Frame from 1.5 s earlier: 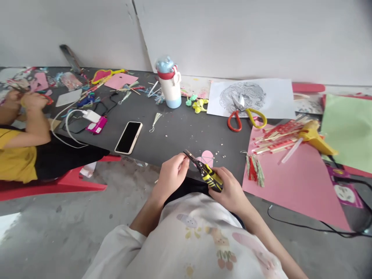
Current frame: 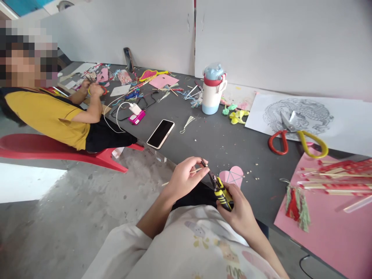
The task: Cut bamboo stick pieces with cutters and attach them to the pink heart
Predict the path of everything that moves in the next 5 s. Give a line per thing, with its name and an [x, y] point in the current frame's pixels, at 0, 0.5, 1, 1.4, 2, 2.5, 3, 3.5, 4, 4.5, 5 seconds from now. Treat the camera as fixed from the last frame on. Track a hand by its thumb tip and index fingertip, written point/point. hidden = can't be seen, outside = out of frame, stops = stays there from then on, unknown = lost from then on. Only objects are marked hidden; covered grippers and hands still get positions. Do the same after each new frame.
yellow and black pliers: [219, 190] [219, 189] [219, 189] [217, 187] [222, 187] [235, 178] [235, 186] [249, 174] [255, 173] [259, 174] [267, 177]
thin bamboo stick: [185, 176] [184, 176] [184, 173] [183, 171] [189, 168] [199, 156] [215, 159] [214, 141] [221, 136] [233, 133] [224, 144]
left hand: [207, 168]/[207, 164] [207, 168]/[206, 165] [207, 166]/[207, 164] [208, 163]/[207, 161] [212, 165]/[212, 159] [222, 183]/[219, 188] [218, 163]/[225, 159] [244, 195]/[239, 173] [255, 219]/[246, 175] [251, 212]/[240, 175] [259, 221]/[256, 190]
right hand: [220, 202]/[219, 186] [220, 202]/[219, 186] [218, 200]/[218, 187] [217, 202]/[217, 186] [226, 204]/[225, 188] [232, 196]/[235, 183] [238, 201]/[245, 184] [237, 186]/[236, 179] [241, 185]/[244, 184] [245, 184]/[244, 181] [248, 180]/[246, 182]

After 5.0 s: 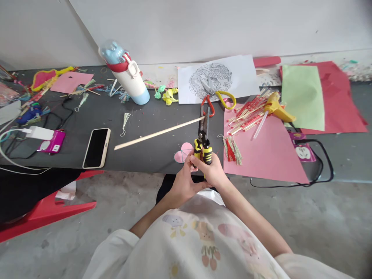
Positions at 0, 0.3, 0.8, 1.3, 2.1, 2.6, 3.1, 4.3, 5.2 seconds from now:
yellow and black pliers: [203, 144] [202, 145] [201, 149] [205, 149] [213, 141] [218, 140] [216, 142] [198, 145] [209, 150]
thin bamboo stick: [159, 133] [156, 137] [157, 140] [167, 143] [178, 117] [183, 119] [183, 115] [175, 131] [174, 134]
left hand: [212, 182]/[202, 159] [211, 183]/[199, 160] [211, 186]/[196, 158] [180, 157]/[183, 152] [208, 172]/[202, 159] [217, 178]/[205, 148] [213, 172]/[209, 165] [206, 168]/[204, 169] [191, 131]/[188, 133]
right hand: [190, 156]/[192, 157] [190, 156]/[193, 159] [192, 157]/[193, 161] [207, 160]/[210, 149] [201, 149]/[201, 150] [204, 148]/[204, 152] [202, 147]/[207, 145] [205, 154]/[201, 152] unknown

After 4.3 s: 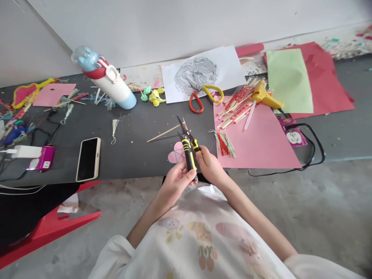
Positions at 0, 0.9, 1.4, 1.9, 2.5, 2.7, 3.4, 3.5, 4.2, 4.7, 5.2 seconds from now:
yellow and black pliers: [189, 144] [199, 149] [206, 152] [205, 156] [203, 157] [203, 157] [202, 158] [202, 158] [202, 159] [203, 140] [201, 141]
thin bamboo stick: [164, 133] [164, 136] [156, 139] [155, 146] [154, 149] [153, 149] [152, 151] [152, 151] [154, 149] [170, 119] [168, 116]
left hand: [197, 168]/[197, 168] [181, 131]/[178, 132] [175, 133]/[177, 131] [177, 139]/[180, 134] [177, 141]/[179, 136] [176, 141]/[180, 137] [175, 142]/[180, 138] [175, 142]/[180, 138] [177, 142]/[179, 143] [210, 172]/[196, 150] [213, 184]/[211, 157]

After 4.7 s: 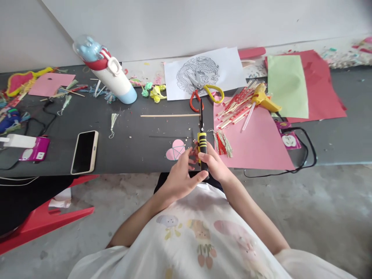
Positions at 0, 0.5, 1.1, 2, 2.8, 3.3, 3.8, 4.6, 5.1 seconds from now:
yellow and black pliers: [202, 138] [200, 138] [210, 143] [208, 145] [207, 145] [200, 140] [196, 143] [205, 140] [208, 152]
thin bamboo stick: [170, 115] [169, 112] [173, 111] [171, 112] [168, 117] [176, 118] [173, 128] [175, 127] [166, 130]
left hand: [207, 170]/[194, 147] [210, 180]/[209, 155] [218, 187]/[206, 159] [214, 182]/[202, 168] [212, 182]/[201, 170] [201, 171]/[196, 172] [205, 167]/[196, 177] [184, 125]/[184, 127] [182, 127]/[185, 125]
right hand: [198, 153]/[196, 147] [192, 157]/[196, 147] [196, 167]/[199, 147] [197, 164]/[198, 150] [194, 165]/[196, 151] [206, 143]/[202, 146] [199, 147]/[199, 152] [214, 137]/[200, 150] [218, 171]/[199, 159]

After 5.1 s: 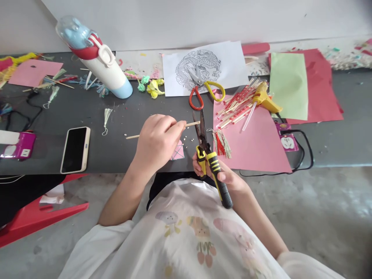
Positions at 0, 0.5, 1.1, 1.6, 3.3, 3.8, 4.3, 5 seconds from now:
yellow and black pliers: [208, 155] [209, 156] [207, 155] [207, 155] [210, 140] stops
thin bamboo stick: [163, 130] [159, 136] [157, 137] [158, 138] [181, 112] [179, 113] stops
left hand: [181, 128]/[184, 125] [181, 134]/[187, 130] [181, 135]/[186, 132] [180, 136]/[185, 131] [218, 180]/[199, 148] [217, 183]/[201, 154] [216, 184]/[201, 158] [216, 180]/[201, 153]
right hand: [219, 176]/[198, 161] [222, 176]/[202, 163] [217, 171]/[197, 161] [219, 170]/[199, 163] [210, 152]/[200, 144] [202, 160]/[200, 147] [203, 162]/[200, 148] [202, 158]/[199, 147]

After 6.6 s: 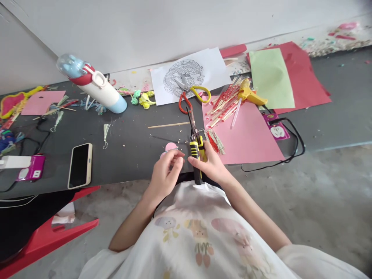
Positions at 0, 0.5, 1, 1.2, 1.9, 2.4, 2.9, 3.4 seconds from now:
yellow and black pliers: [195, 144] [193, 145] [196, 144] [197, 145] [197, 152] [197, 154] [198, 149] [204, 141]
thin bamboo stick: [169, 125] [170, 133] [166, 141] [167, 144] [160, 147] [158, 149] [161, 139] [170, 122]
left hand: [185, 159]/[187, 157] [200, 160]/[196, 170] [184, 145]/[183, 144] [179, 137]/[177, 137] [176, 142]/[175, 136] [175, 143]/[174, 137] [183, 151]/[180, 151] [214, 182]/[194, 148]
right hand: [189, 155]/[197, 150] [196, 146]/[197, 154] [194, 148]/[192, 154] [193, 150]/[191, 154] [210, 165]/[193, 160] [204, 166]/[192, 161] [200, 157]/[193, 156] [205, 151]/[196, 144]

